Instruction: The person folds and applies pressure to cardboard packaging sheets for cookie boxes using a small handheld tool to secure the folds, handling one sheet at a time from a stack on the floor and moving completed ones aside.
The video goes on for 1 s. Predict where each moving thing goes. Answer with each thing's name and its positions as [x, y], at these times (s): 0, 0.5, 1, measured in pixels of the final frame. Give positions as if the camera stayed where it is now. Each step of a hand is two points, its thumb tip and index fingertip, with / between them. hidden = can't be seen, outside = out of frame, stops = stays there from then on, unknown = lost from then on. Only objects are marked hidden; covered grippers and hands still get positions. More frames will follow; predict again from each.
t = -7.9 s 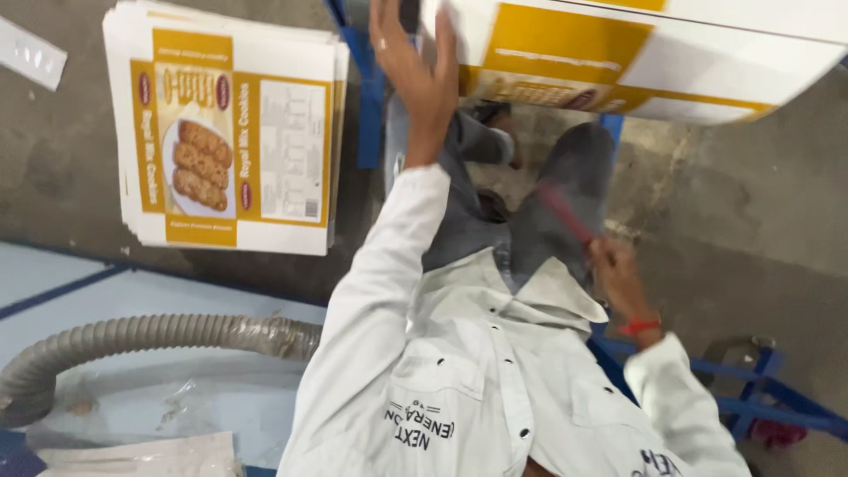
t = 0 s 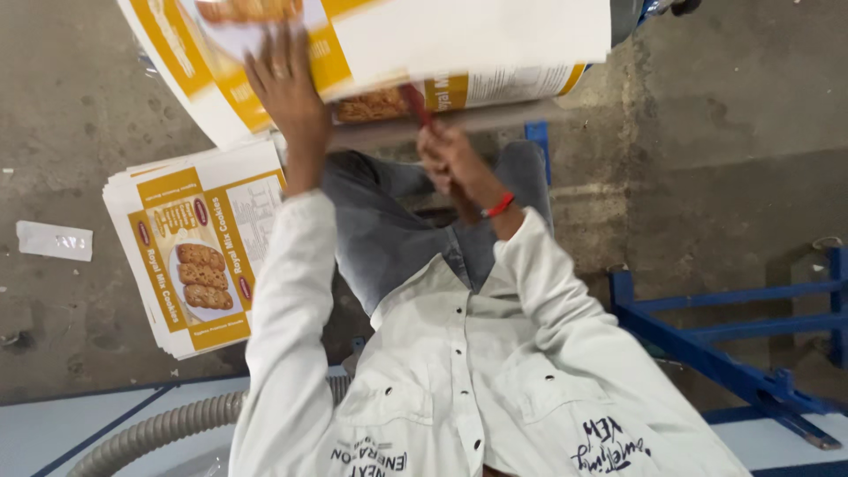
red knife tool with wooden handle: [435, 143] [488, 107] [581, 64]
left hand: [309, 60]/[296, 22] [324, 75]/[307, 28] unknown
right hand: [431, 128]/[430, 142] [510, 76]/[498, 70] [590, 41]/[574, 58]

